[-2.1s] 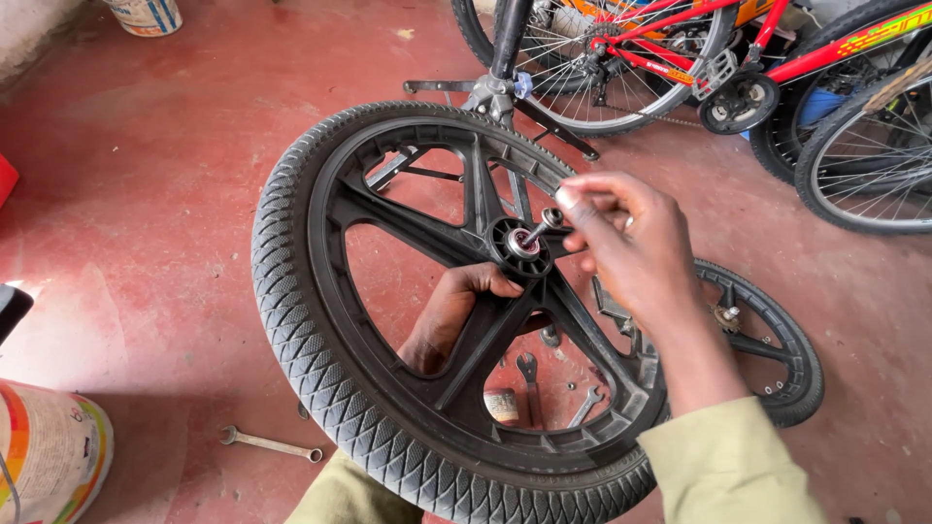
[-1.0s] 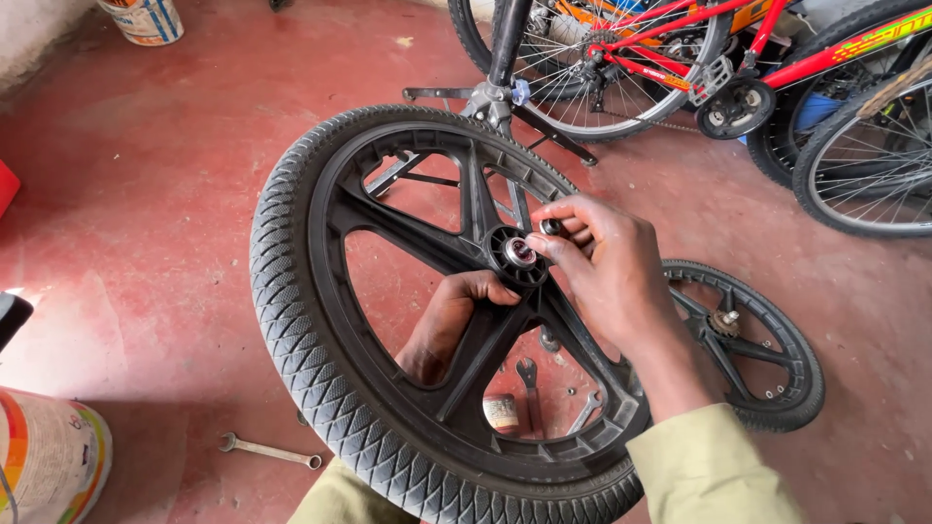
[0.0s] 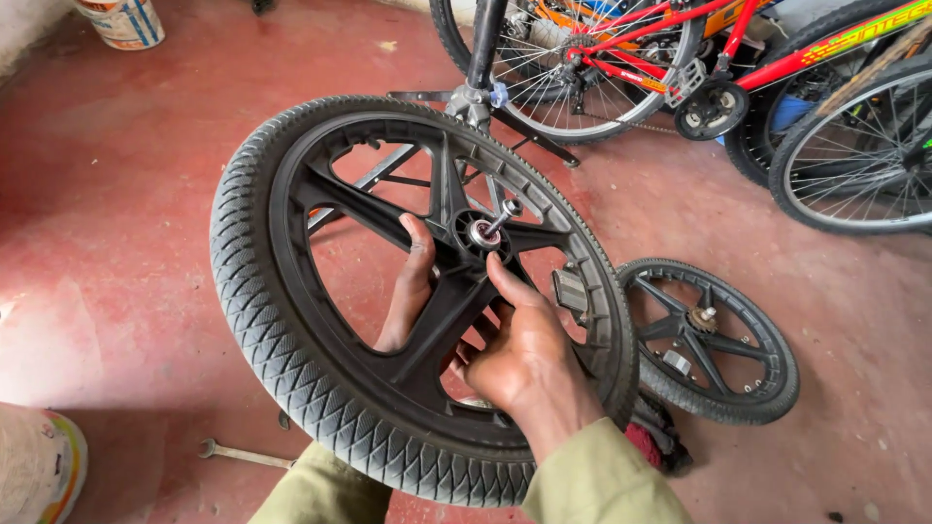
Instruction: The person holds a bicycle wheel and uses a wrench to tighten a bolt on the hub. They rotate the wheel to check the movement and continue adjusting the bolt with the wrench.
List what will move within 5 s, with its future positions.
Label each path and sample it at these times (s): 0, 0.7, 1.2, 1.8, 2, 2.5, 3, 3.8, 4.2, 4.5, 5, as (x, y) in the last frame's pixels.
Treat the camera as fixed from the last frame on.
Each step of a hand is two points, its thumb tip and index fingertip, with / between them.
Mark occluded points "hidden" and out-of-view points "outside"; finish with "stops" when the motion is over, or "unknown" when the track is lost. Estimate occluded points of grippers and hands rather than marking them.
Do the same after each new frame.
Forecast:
black five-spoke bicycle wheel with tire, axle and nut: (444, 279) (497, 268) (528, 260) (499, 273) (478, 272) (462, 277) (466, 274) (469, 275) (472, 276) (479, 279) (461, 289)
left hand: (431, 228)/(490, 246) (447, 212)/(497, 255) (352, 288)/(363, 288) (374, 203)/(393, 252) (378, 232)/(416, 260) (401, 229)/(434, 231) (408, 230)/(426, 239) (424, 242)/(438, 244) (431, 240)/(446, 247) (425, 249)/(437, 247) (444, 251)/(452, 259)
right hand: (496, 238)/(485, 271) (538, 252)/(516, 258) (561, 246)/(551, 251) (529, 261)/(521, 266) (520, 262)/(513, 268) (518, 267)/(506, 278) (519, 268)/(508, 274) (518, 259)/(514, 263) (517, 259)/(512, 264) (507, 275)/(516, 282) (486, 247)/(484, 223)

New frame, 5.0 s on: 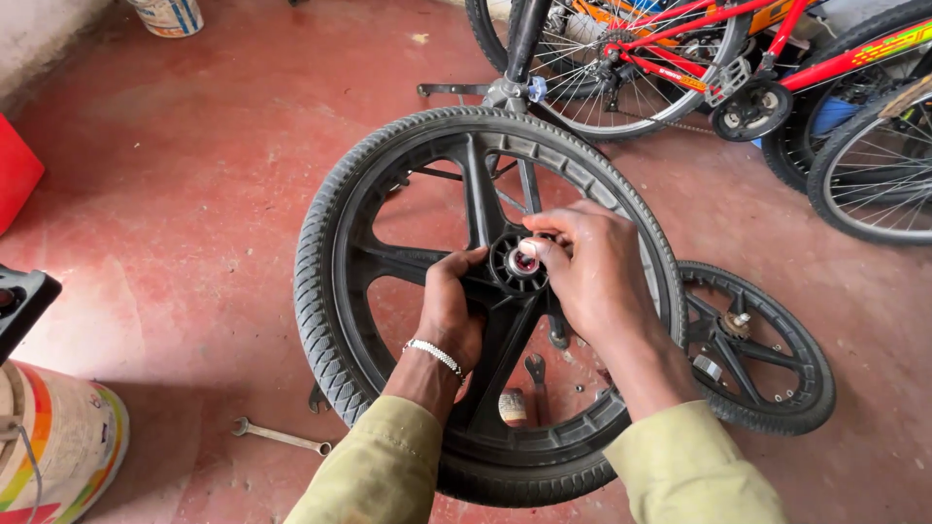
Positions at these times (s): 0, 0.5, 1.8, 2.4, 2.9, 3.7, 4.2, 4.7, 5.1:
right hand: (529, 248)/(528, 224) (543, 256)/(548, 248) (543, 269)/(548, 245) (527, 263)/(541, 237) (526, 273)/(528, 223) (521, 260)/(527, 234) (517, 235)/(554, 253) (529, 255)/(542, 230) (524, 260)/(538, 236)

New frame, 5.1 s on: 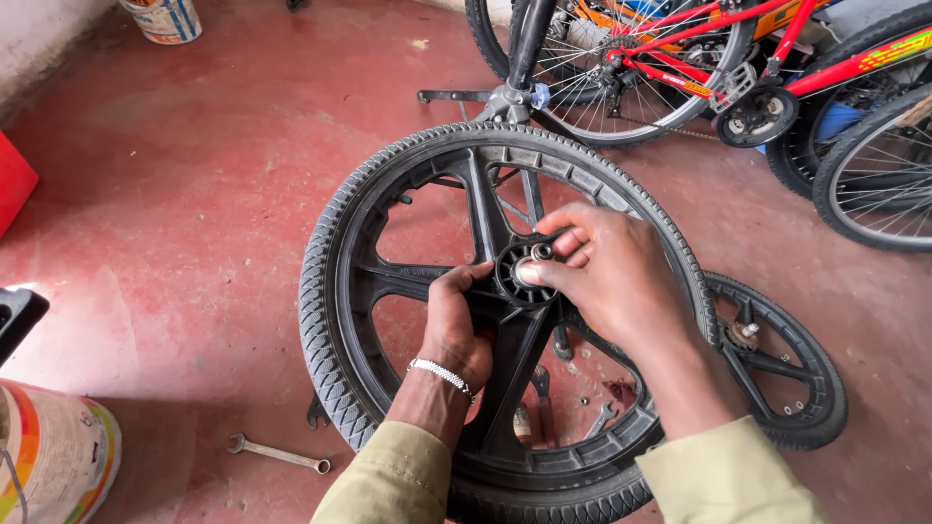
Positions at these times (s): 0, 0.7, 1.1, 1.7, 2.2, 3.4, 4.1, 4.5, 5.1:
right hand: (533, 272)/(547, 247) (541, 286)/(546, 240) (534, 277)/(550, 245) (541, 253)/(564, 258) (552, 282)/(547, 247) (537, 273)/(538, 252) (536, 255)/(558, 243) (530, 248)/(557, 242) (531, 277)/(543, 252)

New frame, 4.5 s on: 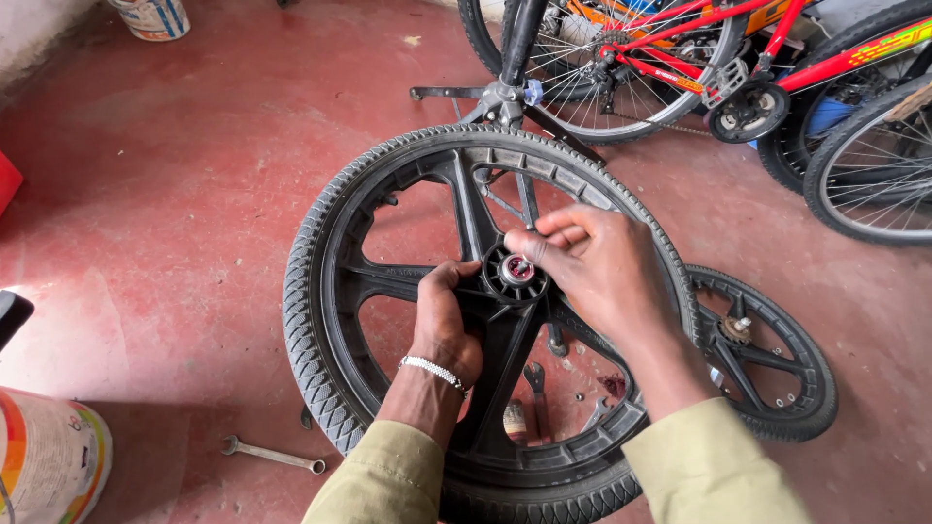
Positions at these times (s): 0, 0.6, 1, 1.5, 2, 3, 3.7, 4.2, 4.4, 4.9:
right hand: (516, 245)/(543, 238) (518, 274)/(530, 249) (517, 282)/(525, 253) (514, 275)/(531, 257) (514, 282)/(530, 255) (522, 288)/(524, 253) (512, 288)/(513, 242) (522, 277)/(529, 250) (519, 272)/(539, 254) (529, 283)/(530, 249)

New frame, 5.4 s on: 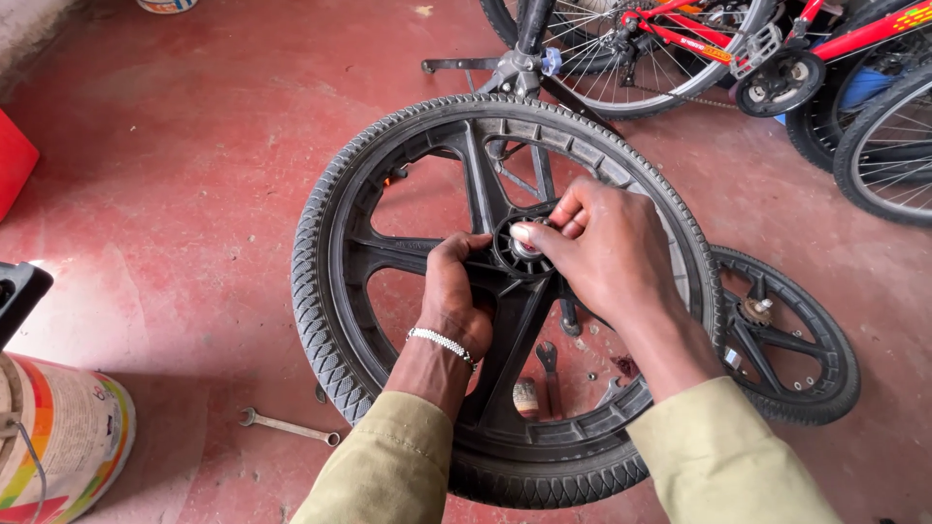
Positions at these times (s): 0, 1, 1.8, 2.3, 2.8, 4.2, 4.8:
right hand: (528, 240)/(554, 232) (545, 263)/(543, 214) (545, 240)/(558, 225) (549, 254)/(550, 221) (539, 254)/(547, 227) (531, 243)/(564, 245) (543, 253)/(545, 227)

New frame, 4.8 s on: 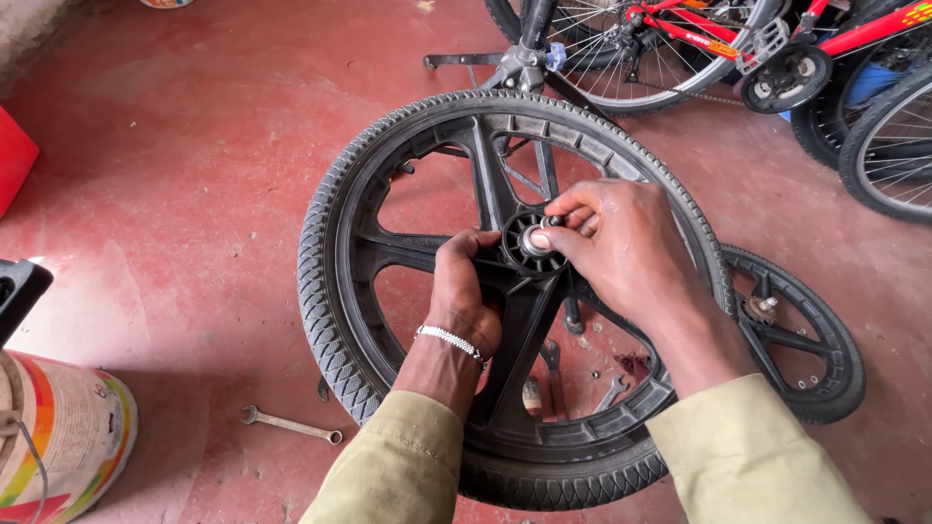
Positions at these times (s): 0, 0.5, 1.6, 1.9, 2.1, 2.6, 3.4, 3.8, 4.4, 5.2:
right hand: (548, 246)/(550, 219) (542, 232)/(570, 230) (544, 241)/(549, 216) (544, 253)/(549, 212) (536, 237)/(560, 224) (532, 239)/(555, 223) (527, 243)/(549, 216) (524, 239)/(548, 211) (527, 256)/(533, 211) (530, 249)/(537, 209)

